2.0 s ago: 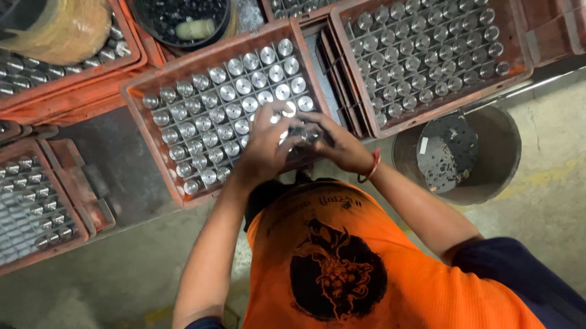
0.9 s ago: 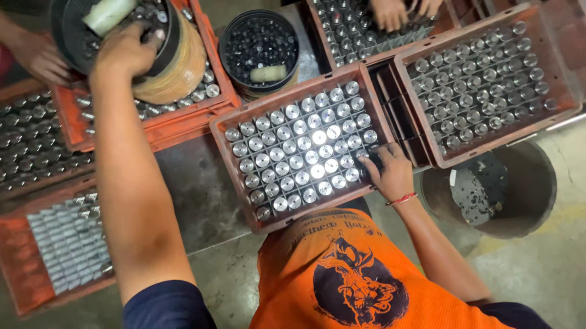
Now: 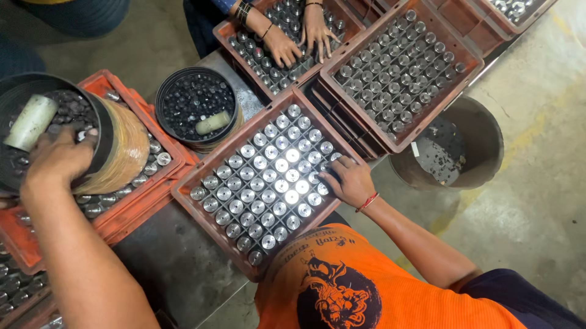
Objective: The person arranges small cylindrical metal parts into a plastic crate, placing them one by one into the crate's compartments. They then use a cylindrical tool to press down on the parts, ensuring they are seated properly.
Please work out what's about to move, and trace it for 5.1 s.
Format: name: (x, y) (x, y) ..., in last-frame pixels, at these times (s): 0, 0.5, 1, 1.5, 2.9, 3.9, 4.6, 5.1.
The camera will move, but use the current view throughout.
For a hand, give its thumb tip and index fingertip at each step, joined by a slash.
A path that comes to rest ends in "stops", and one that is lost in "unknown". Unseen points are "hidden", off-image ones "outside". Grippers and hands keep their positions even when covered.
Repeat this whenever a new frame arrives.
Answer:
handful of small dark caps: hidden (81, 133) (24, 153) (260, 236) (268, 239) (282, 245) (281, 252) (278, 245)
left hand: (92, 135)/(76, 126) (89, 131)/(81, 130) outside (264, 227)/(269, 225) (261, 230)/(267, 227) (289, 237)/(296, 242) (292, 246)/(296, 254) (287, 245)/(281, 235)
right hand: (321, 175)/(333, 168) (325, 173)/(334, 166) (328, 169)/(333, 159) (269, 236)/(254, 223) (273, 239)/(262, 231) (235, 189)/(227, 183) (295, 252)/(283, 243) (279, 261)/(272, 246)

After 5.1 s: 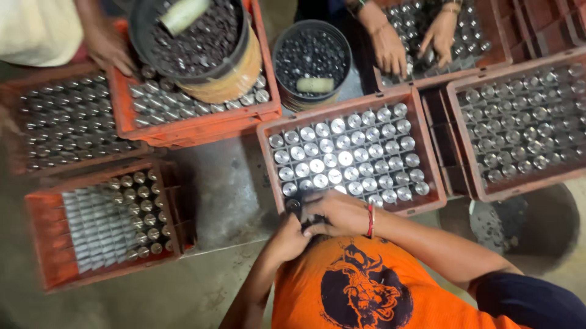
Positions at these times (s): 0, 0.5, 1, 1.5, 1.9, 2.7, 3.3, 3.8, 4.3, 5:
left hand: (315, 226)/(314, 215) (321, 218)/(325, 224) (319, 226)/(321, 230) (321, 222)/(322, 229) (322, 220)/(325, 228) (315, 227)/(318, 227) (313, 221)/(316, 225) (313, 233)/(317, 229) (311, 224)/(312, 221) (319, 223)/(323, 227)
right hand: (308, 236)/(307, 220) (321, 213)/(317, 208) (311, 130)/(314, 125) (310, 149)/(306, 136) (309, 212)/(313, 211) (294, 169)/(283, 153) (323, 227)/(315, 217) (300, 156)/(297, 151) (305, 171)/(302, 162) (304, 175)/(307, 169)

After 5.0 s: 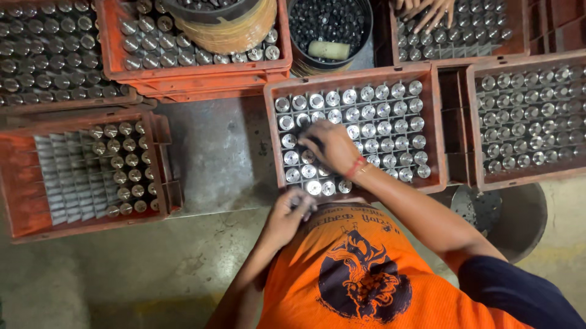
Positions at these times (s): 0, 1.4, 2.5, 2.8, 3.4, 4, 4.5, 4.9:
handful of small dark caps: (299, 204) (285, 202) (286, 203) (291, 201) (287, 199) (285, 185) (290, 202) (290, 193)
left hand: (312, 197)/(315, 201) (283, 190)/(289, 192) (291, 184)/(295, 200) (299, 186)/(301, 203) (295, 204)/(301, 201) (299, 188)/(291, 185) (289, 192)/(300, 198) (293, 185)/(294, 186)
right hand: (302, 147)/(305, 142) (311, 175)/(311, 172) (293, 200)/(291, 192) (305, 158)/(306, 157) (322, 131)/(318, 121) (299, 200)/(297, 187) (324, 153)/(322, 142) (299, 189)/(294, 170)

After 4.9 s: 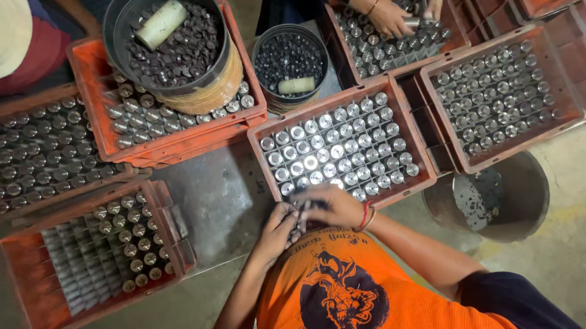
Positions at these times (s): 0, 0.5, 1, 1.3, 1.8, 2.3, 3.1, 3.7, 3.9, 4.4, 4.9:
handful of small dark caps: (296, 222) (296, 230) (294, 234) (294, 236) (296, 240) (294, 237) (287, 253) (284, 251) (283, 250) (280, 241) (290, 238)
left hand: (297, 214)/(298, 214) (297, 217)/(305, 222) (295, 223)/(297, 224) (299, 224)/(303, 227) (299, 233)/(311, 229) (304, 232)/(295, 233) (297, 247)/(296, 247) (290, 249)/(293, 246) (293, 245)/(295, 245) (294, 234)/(294, 236) (299, 227)/(296, 227)
right hand: (303, 216)/(294, 200) (297, 190)/(303, 183) (300, 207)/(292, 201) (305, 236)/(298, 227) (313, 191)/(306, 181) (308, 239)/(305, 235) (319, 215)/(304, 204) outside outside (301, 253)/(312, 228) (311, 211)/(310, 209)

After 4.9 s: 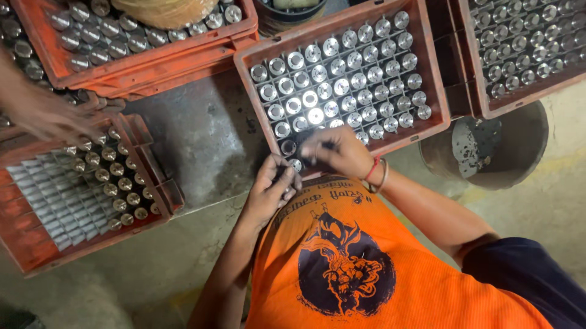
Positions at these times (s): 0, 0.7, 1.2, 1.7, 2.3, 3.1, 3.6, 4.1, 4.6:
handful of small dark caps: (282, 181) (283, 183) (292, 189) (289, 212) (299, 206) (297, 190) (283, 189) (281, 191) (280, 184)
left hand: (292, 170)/(289, 171) (293, 178)/(290, 174) (300, 182)/(296, 183) (293, 202)/(300, 197) (303, 198)/(306, 195) (300, 179)/(308, 179) (286, 182)/(295, 179) (286, 186)/(296, 180) (291, 180)/(298, 174)
right hand: (306, 154)/(305, 153) (320, 152)/(315, 145) (308, 177)/(302, 168) (305, 165)/(294, 159) (310, 215)/(304, 201) (316, 170)/(316, 161) (324, 162)/(316, 152) (320, 152)/(321, 145) (327, 165)/(322, 160)

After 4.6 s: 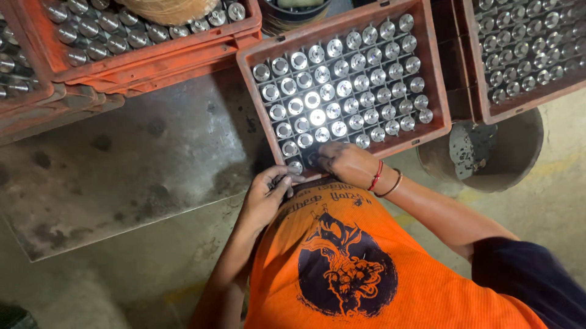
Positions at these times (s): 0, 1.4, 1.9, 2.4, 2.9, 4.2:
handful of small dark caps: (278, 184) (286, 169) (285, 176) (283, 175) (285, 164) (287, 163)
left hand: (290, 179)/(297, 174) (295, 157)/(299, 162) (294, 165)/(299, 172) (295, 174)/(298, 169) (300, 162)/(294, 158) (300, 153)/(302, 156)
right hand: (326, 165)/(322, 160) (314, 134)/(312, 125) (318, 138)/(320, 134) (331, 150)/(319, 139) (318, 152)/(315, 143) (301, 136)/(298, 117)

